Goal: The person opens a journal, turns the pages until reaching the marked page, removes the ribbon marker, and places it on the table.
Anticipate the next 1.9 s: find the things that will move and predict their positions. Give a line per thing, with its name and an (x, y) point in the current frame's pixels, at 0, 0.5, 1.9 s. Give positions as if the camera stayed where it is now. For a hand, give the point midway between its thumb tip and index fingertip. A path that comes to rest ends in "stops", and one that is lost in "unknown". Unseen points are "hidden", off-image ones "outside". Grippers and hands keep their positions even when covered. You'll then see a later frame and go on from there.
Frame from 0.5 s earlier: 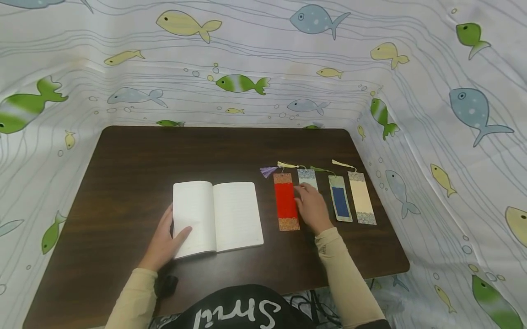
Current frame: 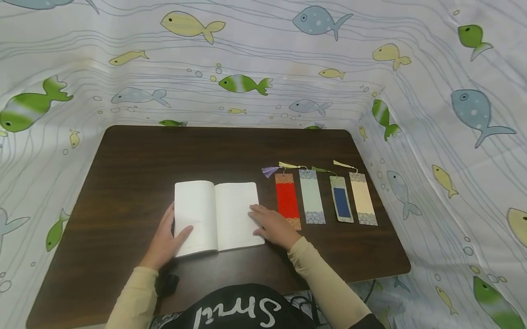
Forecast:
brown-covered journal: (217, 217) (218, 216) (240, 218)
left hand: (178, 214) (179, 211) (245, 238)

